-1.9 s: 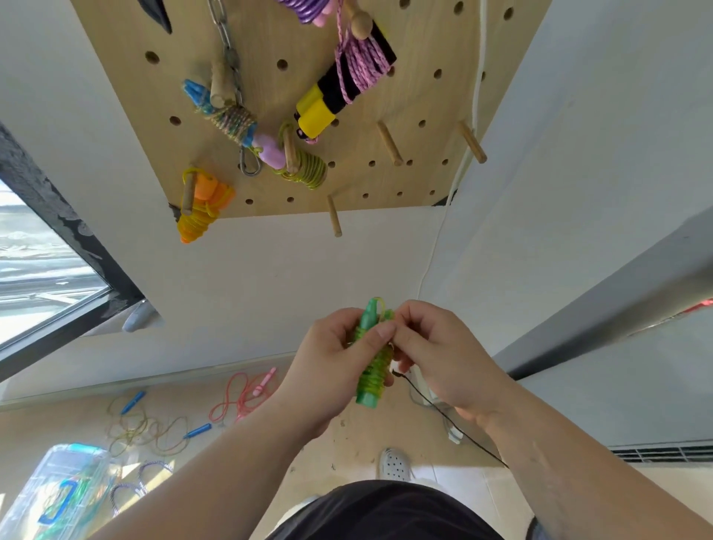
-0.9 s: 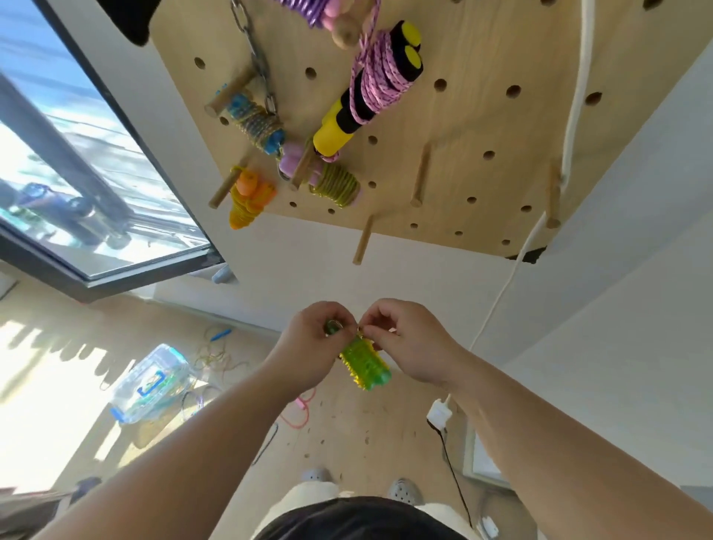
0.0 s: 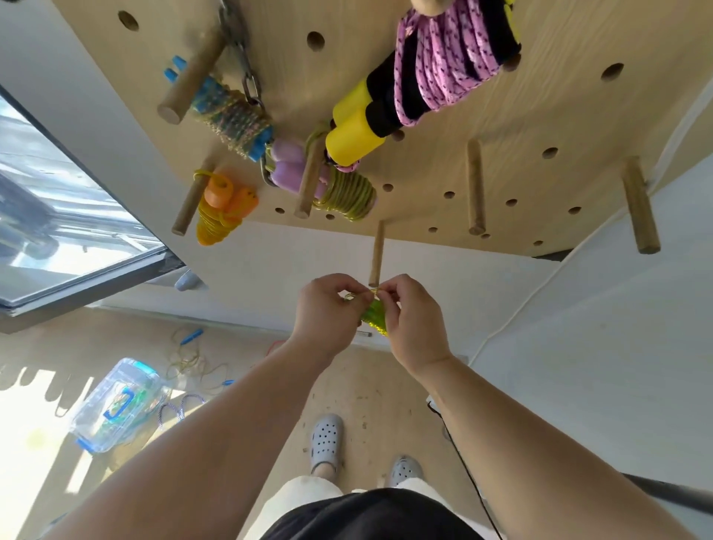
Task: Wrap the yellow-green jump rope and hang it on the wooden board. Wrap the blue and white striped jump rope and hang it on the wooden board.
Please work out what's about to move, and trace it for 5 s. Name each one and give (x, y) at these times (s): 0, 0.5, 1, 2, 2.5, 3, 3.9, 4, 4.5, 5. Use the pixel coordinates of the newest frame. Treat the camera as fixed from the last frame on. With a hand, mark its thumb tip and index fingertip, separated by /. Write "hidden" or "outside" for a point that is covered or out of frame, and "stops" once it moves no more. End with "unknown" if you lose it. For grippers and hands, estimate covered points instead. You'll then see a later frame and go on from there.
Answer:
yellow-green jump rope: (373, 313) (374, 305) (374, 304) (375, 299) (380, 280) (382, 250) stops
left hand: (367, 296)/(369, 295) (361, 286)/(368, 291) (360, 287)/(365, 287) (351, 284)/(363, 279) (355, 263)/(367, 254) (369, 237)/(356, 233) (223, 438)/(214, 446) (194, 465)/(185, 474) (41, 538)/outside (95, 469)/(86, 476)
right hand: (381, 290)/(380, 294) (384, 285)/(382, 288) (382, 282)/(382, 286) (384, 285)/(380, 284) (389, 259)/(389, 262) (394, 232)/(395, 240) (346, 390)/(355, 386) (322, 415)/(332, 412) (180, 495)/(192, 490) (151, 424)/(162, 421)

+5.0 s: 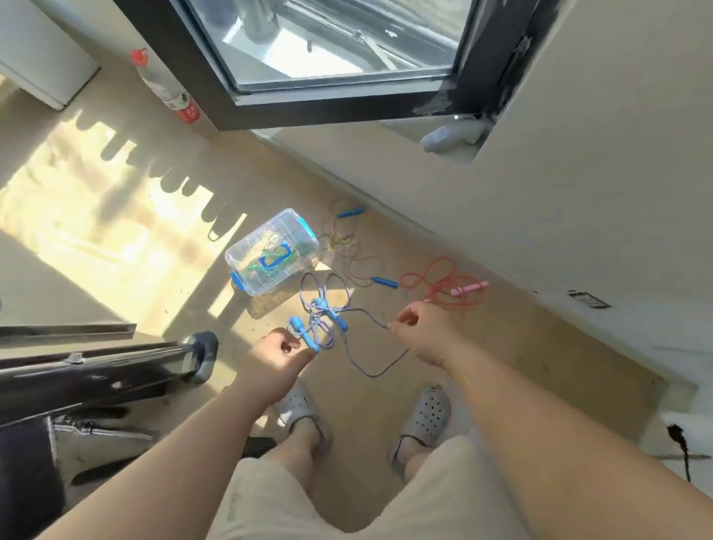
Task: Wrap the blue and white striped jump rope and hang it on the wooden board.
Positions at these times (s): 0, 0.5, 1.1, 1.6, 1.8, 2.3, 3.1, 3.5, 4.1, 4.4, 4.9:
blue and white striped jump rope: (329, 323) (329, 323) (344, 349) (353, 331) (369, 319) (506, 327) (609, 516) outside outside outside outside
left hand: (317, 349)/(300, 349) (300, 319)/(287, 320) (304, 332)/(299, 322) (327, 317)/(319, 316) (339, 315)/(330, 305) outside/(681, 296) outside/(576, 527) outside outside unknown
right hand: (386, 323)/(395, 324) (328, 306)/(329, 296) (340, 314)/(342, 310) (367, 303)/(374, 309) (416, 302)/(424, 317) outside unknown

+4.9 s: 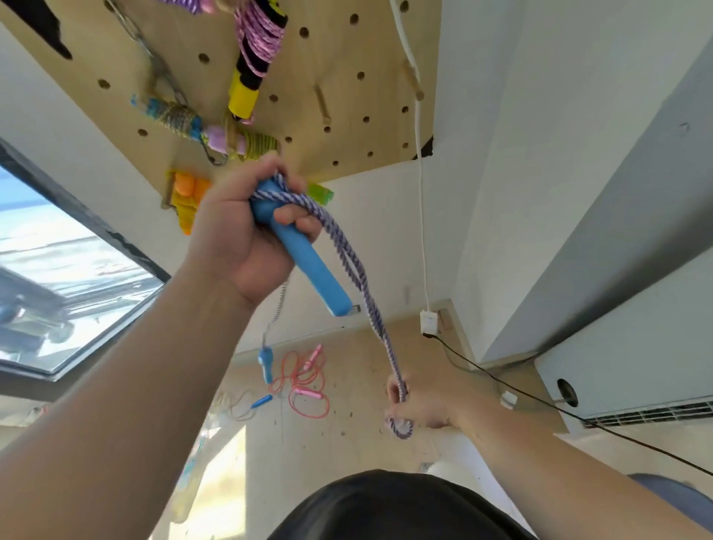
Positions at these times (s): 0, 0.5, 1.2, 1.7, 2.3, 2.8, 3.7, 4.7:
blue and white striped jump rope: (356, 278) (371, 369) (351, 388) (304, 353) (314, 364) (370, 348) (376, 313) (394, 372)
left hand: (280, 162)/(281, 174) (247, 360)/(236, 365) (337, 366)/(320, 377) (210, 324)/(205, 337) (316, 300)/(338, 255) (196, 277)/(210, 296) (344, 385)/(322, 321) (271, 291)/(260, 269)
right hand: (387, 408)/(396, 404) (391, 374)/(360, 353) (394, 324)/(380, 350) (556, 308)/(544, 302) (328, 339)/(323, 340) (501, 356)/(501, 375) (369, 287)/(380, 294) (422, 346)/(432, 380)

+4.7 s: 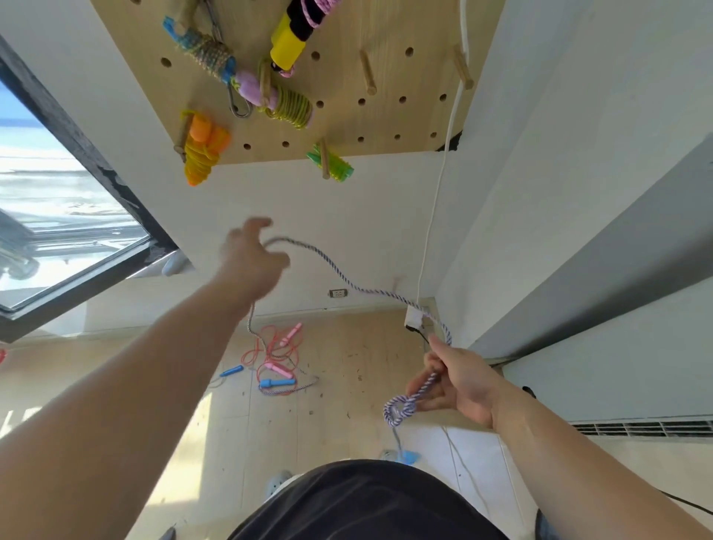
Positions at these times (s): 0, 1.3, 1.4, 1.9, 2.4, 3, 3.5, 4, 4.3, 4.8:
blue and white striped jump rope: (403, 356) (359, 354) (362, 353) (390, 337) (359, 366) (373, 353) (361, 358) (387, 389) (369, 370) (346, 352)
left hand: (289, 257)/(279, 232) (333, 353)/(352, 361) (334, 357)/(350, 373) (343, 342)/(348, 365) (346, 340)/(370, 348) (332, 325)/(351, 333) (307, 351)/(307, 362) (357, 394)/(333, 306) (377, 333)/(382, 343) (207, 299)/(209, 302)
right hand: (432, 335)/(440, 369) (389, 311)/(386, 326) (389, 305)/(397, 317) (436, 292)/(455, 301) (365, 341)/(359, 334) (412, 296)/(389, 304) (487, 267)/(469, 274) (413, 292)/(410, 319) (382, 330)/(381, 335) (446, 391)/(469, 399)

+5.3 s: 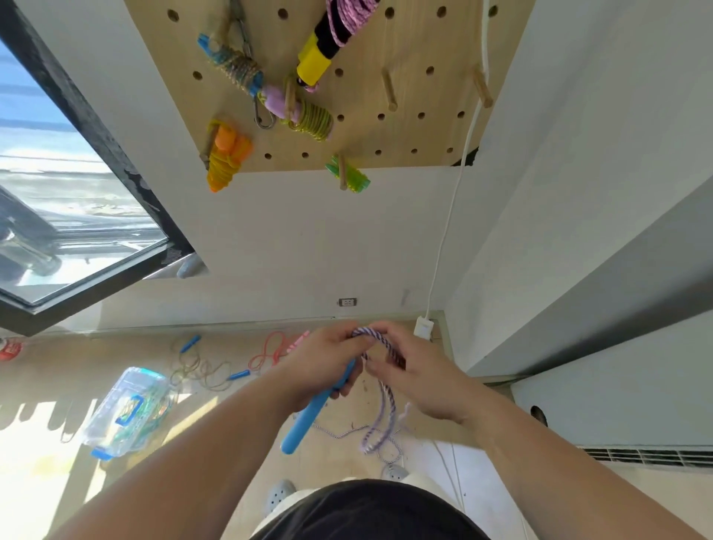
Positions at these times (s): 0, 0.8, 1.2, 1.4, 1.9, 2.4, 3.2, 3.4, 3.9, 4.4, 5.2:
blue and white striped jump rope: (368, 384) (355, 367) (299, 391) (293, 413) (313, 358) (316, 342) (414, 411) (416, 398) (375, 344) (320, 359) (311, 360)
left hand: (369, 342)/(367, 358) (131, 251)/(146, 258) (214, 332)/(196, 320) (291, 389)/(299, 370) (266, 288)/(264, 306) (212, 255)/(194, 249) (425, 434)/(406, 389) (429, 428)/(413, 450) (348, 396)/(331, 428) (302, 284)/(300, 318) (308, 282)/(304, 317)
right hand: (368, 358)/(360, 337) (490, 455)/(503, 457) (387, 379)/(407, 399) (325, 363)/(324, 382) (391, 441)/(403, 440) (452, 430)/(459, 458) (407, 290)/(400, 297) (410, 286)/(408, 295) (433, 215)/(419, 239) (353, 405)/(351, 397) (397, 380)/(408, 361)

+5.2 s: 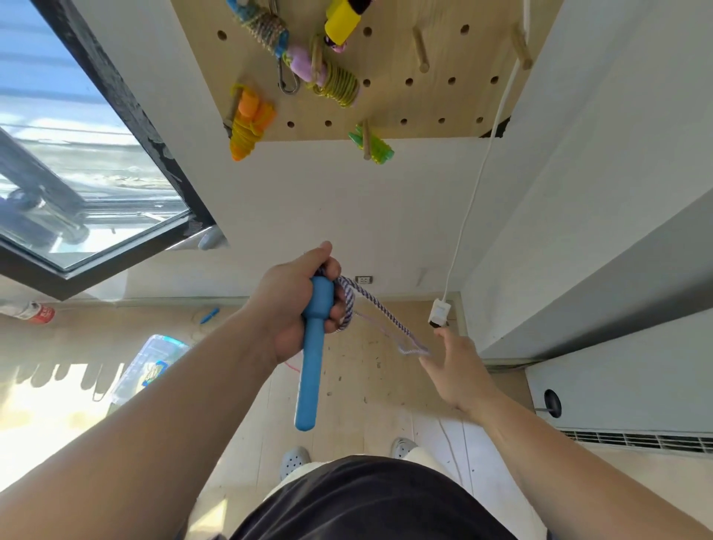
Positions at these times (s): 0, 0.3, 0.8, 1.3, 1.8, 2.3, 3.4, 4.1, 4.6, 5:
blue and white striped jump rope: (336, 323) (352, 332) (373, 347) (374, 340) (374, 340) (363, 300) (310, 275) (322, 259) (339, 267) (373, 310)
left hand: (334, 247)/(330, 280) (347, 241)/(349, 271) (397, 374)/(385, 332) (365, 360)/(368, 345) (347, 345)/(386, 310) (345, 323)/(352, 304) (339, 279)/(333, 245) (350, 246)/(361, 245) (367, 256)/(345, 249) (355, 316)/(358, 289)
right hand: (417, 351)/(428, 334) (347, 348)/(340, 344) (427, 279)/(420, 300) (430, 296)/(420, 323) (376, 349)/(378, 355) (400, 285)/(410, 321) (352, 295)/(354, 290) (337, 298)/(343, 293) (378, 308)/(381, 298) (389, 313)/(385, 303)

